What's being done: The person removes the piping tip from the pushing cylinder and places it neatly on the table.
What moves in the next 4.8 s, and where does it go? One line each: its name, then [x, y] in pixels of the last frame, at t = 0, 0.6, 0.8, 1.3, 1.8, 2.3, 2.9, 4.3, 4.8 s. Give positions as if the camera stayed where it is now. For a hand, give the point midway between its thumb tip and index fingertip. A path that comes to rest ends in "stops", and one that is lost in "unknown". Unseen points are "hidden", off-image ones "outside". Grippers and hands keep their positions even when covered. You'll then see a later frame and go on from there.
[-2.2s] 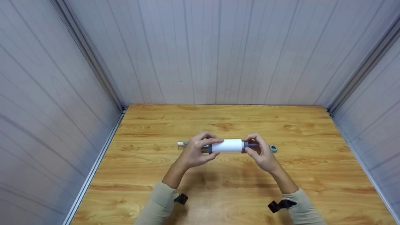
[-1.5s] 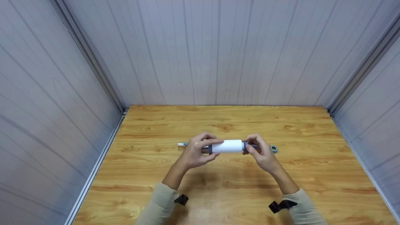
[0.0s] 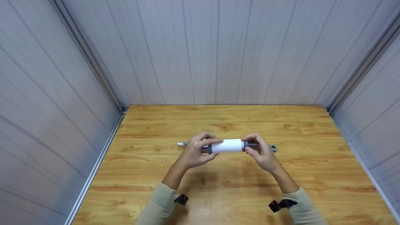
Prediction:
white piping cylinder with grey plunger end: [222, 146] [222, 145] [221, 145] [220, 145] [216, 146] [211, 146] [205, 148] [199, 159] [200, 161]
left hand: [219, 146] [218, 145] [218, 146] [217, 145] [214, 146] [208, 146] [203, 147] [197, 158] [197, 160]

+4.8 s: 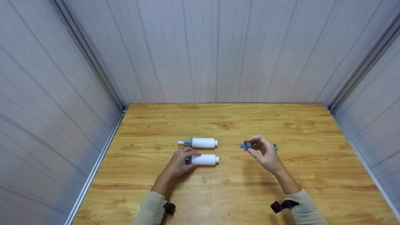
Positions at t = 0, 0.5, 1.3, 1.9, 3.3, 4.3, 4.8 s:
grey screw ring cap: [247, 145] [246, 145] [245, 145] [245, 145] [236, 146] [233, 147] [232, 147]
left hand: [197, 158] [197, 159] [198, 159] [204, 153] [223, 143] [229, 145] [228, 145]
right hand: [246, 144] [246, 144] [245, 144] [244, 145] [235, 146] [231, 146] [230, 146]

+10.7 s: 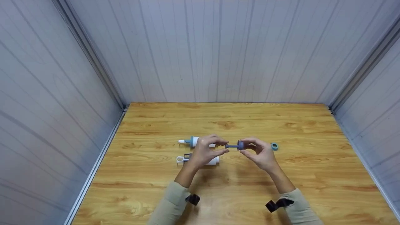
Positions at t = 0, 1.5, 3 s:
grey screw ring cap: [241, 145] [271, 145] [279, 159]
long grey piping tip: [233, 146] [254, 148] [251, 160]
left hand: [227, 145] [248, 147] [246, 158]
right hand: [240, 146] [271, 146] [277, 159]

